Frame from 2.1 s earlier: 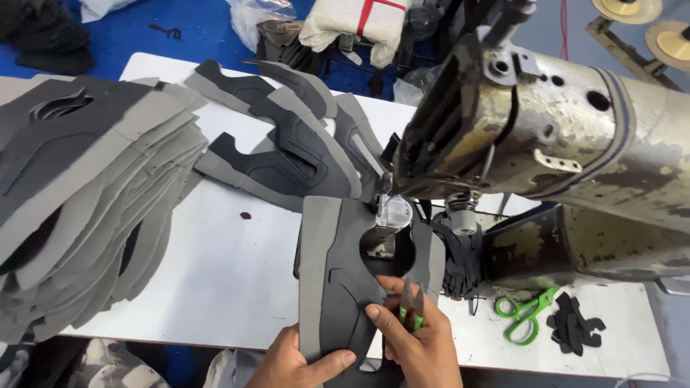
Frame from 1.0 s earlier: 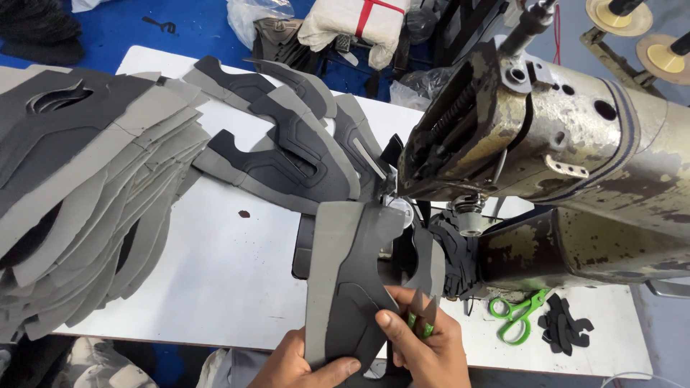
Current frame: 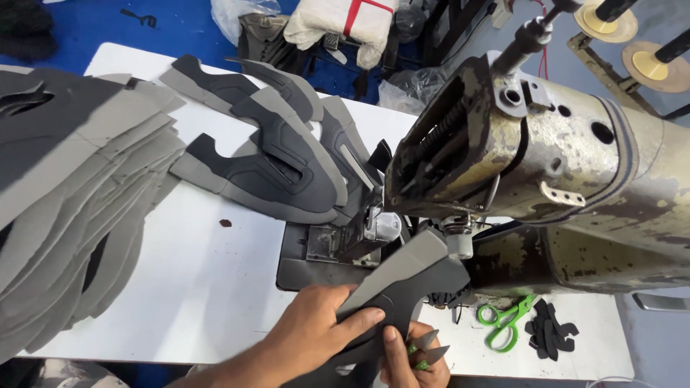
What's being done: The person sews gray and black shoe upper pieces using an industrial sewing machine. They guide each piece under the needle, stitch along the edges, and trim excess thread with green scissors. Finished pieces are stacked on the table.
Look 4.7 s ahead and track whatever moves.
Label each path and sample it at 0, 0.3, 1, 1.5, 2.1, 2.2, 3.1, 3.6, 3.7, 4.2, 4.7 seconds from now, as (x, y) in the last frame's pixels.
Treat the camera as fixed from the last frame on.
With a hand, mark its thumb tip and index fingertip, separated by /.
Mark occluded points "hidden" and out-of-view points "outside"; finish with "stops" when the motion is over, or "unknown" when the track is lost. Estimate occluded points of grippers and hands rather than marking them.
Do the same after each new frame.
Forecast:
green-handled thread snips: (424, 351) (397, 316) (365, 267) (366, 260) (379, 258) (384, 256) (393, 250) (428, 270) (459, 285) (460, 310) (460, 318)
gray and black shoe upper: (383, 313) (339, 300) (314, 253) (318, 247) (318, 254) (322, 255) (327, 248) (351, 245) (362, 248) (365, 255) (371, 255)
left hand: (381, 316)/(371, 302) (361, 278)/(352, 271) (344, 225)/(343, 226) (343, 222)/(342, 224) (348, 223)/(348, 222) (349, 223)/(354, 225) (350, 225)/(341, 206) (350, 216)/(350, 211) (351, 222)/(352, 222) (355, 236)/(353, 238) (362, 239)/(358, 233)
right hand: (391, 334)/(391, 328) (366, 313)/(373, 322) (337, 255)/(332, 259) (336, 247)/(330, 258) (348, 248)/(344, 266) (352, 250)/(351, 268) (367, 236)/(358, 251) (408, 251)/(404, 261) (434, 257)/(437, 259) (419, 296)/(437, 278) (411, 305)/(441, 277)

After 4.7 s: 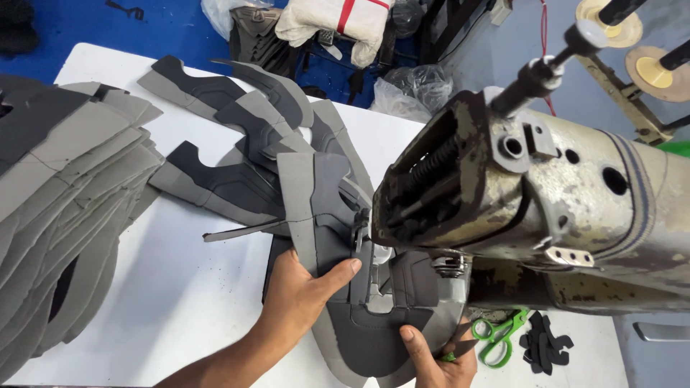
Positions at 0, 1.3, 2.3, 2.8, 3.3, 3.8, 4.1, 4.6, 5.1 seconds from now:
green-handled thread snips: (456, 346) (443, 363) (415, 336) (370, 312) (315, 281) (254, 248) (255, 250) (271, 350) (412, 298)
gray and black shoe upper: (364, 275) (364, 277) (363, 236) (354, 242) (348, 252) (348, 252) (348, 252) (348, 252) (339, 257)
gray and black shoe upper: (272, 129) (272, 129) (272, 129) (272, 129) (259, 146) (241, 163) (237, 155) (267, 143) (267, 143)
left hand: (355, 265)/(350, 257) (352, 283)/(338, 243) (348, 257)/(343, 204) (299, 206)/(280, 159) (259, 218)/(252, 175) (243, 251)/(233, 209) (241, 235)/(235, 202) (213, 216)/(216, 190) (338, 244)/(339, 210)
right hand: (405, 329)/(436, 300) (395, 341)/(428, 305) (418, 325)/(400, 319) unknown

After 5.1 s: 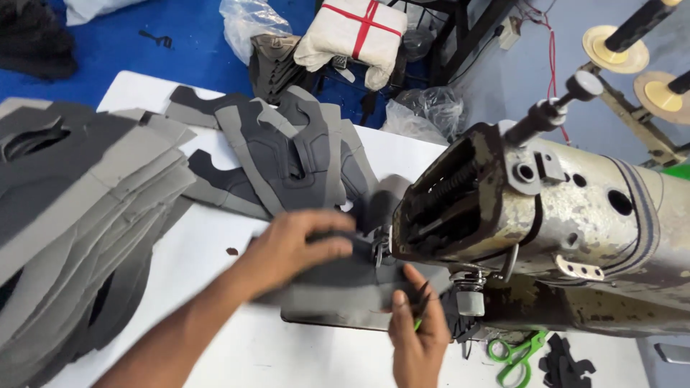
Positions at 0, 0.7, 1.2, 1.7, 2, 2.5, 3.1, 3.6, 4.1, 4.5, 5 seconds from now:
green-handled thread snips: (420, 305) (423, 294) (435, 338) (444, 312) (448, 297) (412, 310) (436, 278) (430, 278) (434, 305) (432, 334) (415, 277)
gray and black shoe upper: (350, 264) (347, 268) (372, 264) (372, 257) (375, 245) (362, 253) (369, 250) (361, 242) (373, 211) (356, 188) (359, 202)
left hand: (350, 251)/(351, 219) (347, 264)/(346, 240) (355, 313)/(353, 271) (358, 292)/(354, 251) (365, 272)/(360, 233) (365, 244)/(386, 220) (361, 276)/(351, 219) (360, 243)/(379, 198) (366, 225)/(383, 195) (345, 222)/(341, 197) (351, 251)/(346, 220)
right hand: (396, 298)/(407, 271) (400, 285)/(410, 264) (402, 331)/(426, 293) (414, 305)/(435, 274) (421, 288)/(429, 285) (387, 307)/(389, 285) (411, 271)/(402, 269) (407, 264)/(408, 274) (410, 292)/(404, 291) (413, 322)/(411, 318) (403, 279)/(409, 268)

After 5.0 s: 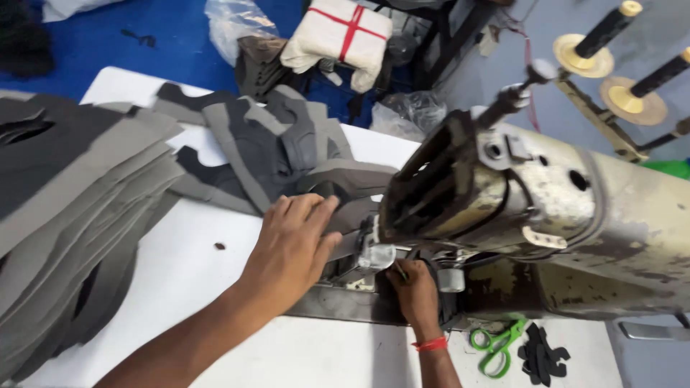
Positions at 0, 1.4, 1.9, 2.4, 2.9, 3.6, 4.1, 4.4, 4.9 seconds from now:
green-handled thread snips: (401, 272) hidden outside (390, 353) (373, 349) (374, 350) (386, 341) (372, 336) (372, 339)
gray and black shoe upper: (54, 162) (274, 307) (336, 330) (324, 329) (319, 332) (320, 329) stops
left hand: (337, 237)/(332, 208) (193, 374)/(188, 308) (322, 384)/(325, 340) (312, 371)/(319, 354) outside/(317, 356) outside/(319, 353) (317, 387)/(317, 339) stops

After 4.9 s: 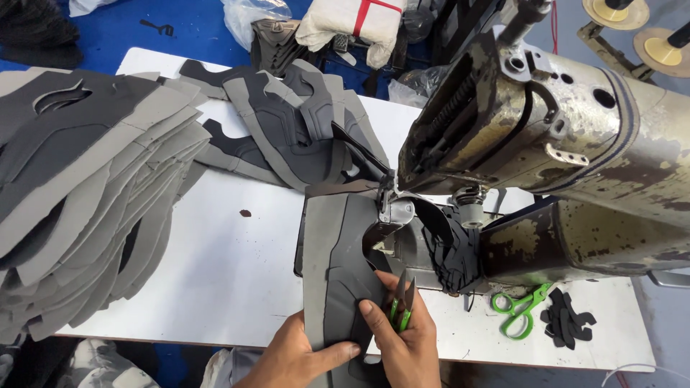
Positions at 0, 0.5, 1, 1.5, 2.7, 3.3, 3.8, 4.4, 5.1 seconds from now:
green-handled thread snips: (401, 303) (400, 301) (402, 303) (466, 344) (450, 318) (419, 302) (432, 322) (407, 282) (388, 257)
gray and black shoe upper: (350, 291) (350, 289) (351, 290) (379, 287) (374, 291) (369, 292) (383, 293) (343, 272) (331, 238)
left hand: (352, 350)/(351, 307) (352, 347)/(349, 305) (354, 344)/(354, 306) (361, 330)/(354, 295) (367, 346)/(365, 313) (363, 349)/(364, 318) (373, 296)/(371, 288) (372, 242)/(374, 246) (360, 216)/(368, 216)
right hand: (364, 304)/(376, 278) (362, 302)/(375, 278) (367, 307)/(380, 282) (431, 338)/(435, 323) (417, 317)/(428, 283) (374, 304)/(383, 280) (389, 310)/(402, 295) (372, 280)/(379, 291) (354, 244)/(352, 246)

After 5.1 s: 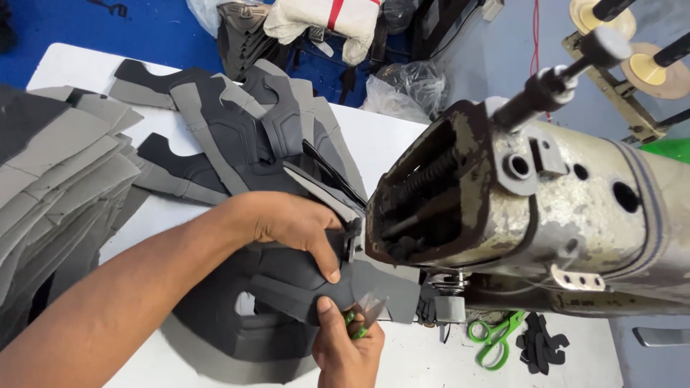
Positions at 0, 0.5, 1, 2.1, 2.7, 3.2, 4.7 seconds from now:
green-handled thread snips: (363, 317) (380, 298) (389, 292) (476, 351) (457, 380) (457, 379) hidden
gray and black shoe upper: (323, 183) (323, 183) (323, 183) (323, 183) (323, 183) (323, 183) (275, 183)
gray and black shoe upper: (296, 296) (302, 294) (310, 288) (366, 290) (368, 292) (369, 293) (367, 267)
left hand: (331, 278)/(342, 267) (335, 269)/(340, 262) (333, 282)/(335, 251) (352, 281)/(348, 272) (353, 306)/(354, 290) (355, 312)/(351, 286) (301, 233)/(278, 187)
right hand: (325, 301)/(322, 302) (345, 288)/(346, 297) (357, 281)/(350, 285) (429, 331)/(444, 321) (409, 357)/(453, 326) (403, 360)/(450, 325) (393, 348)/(383, 337)

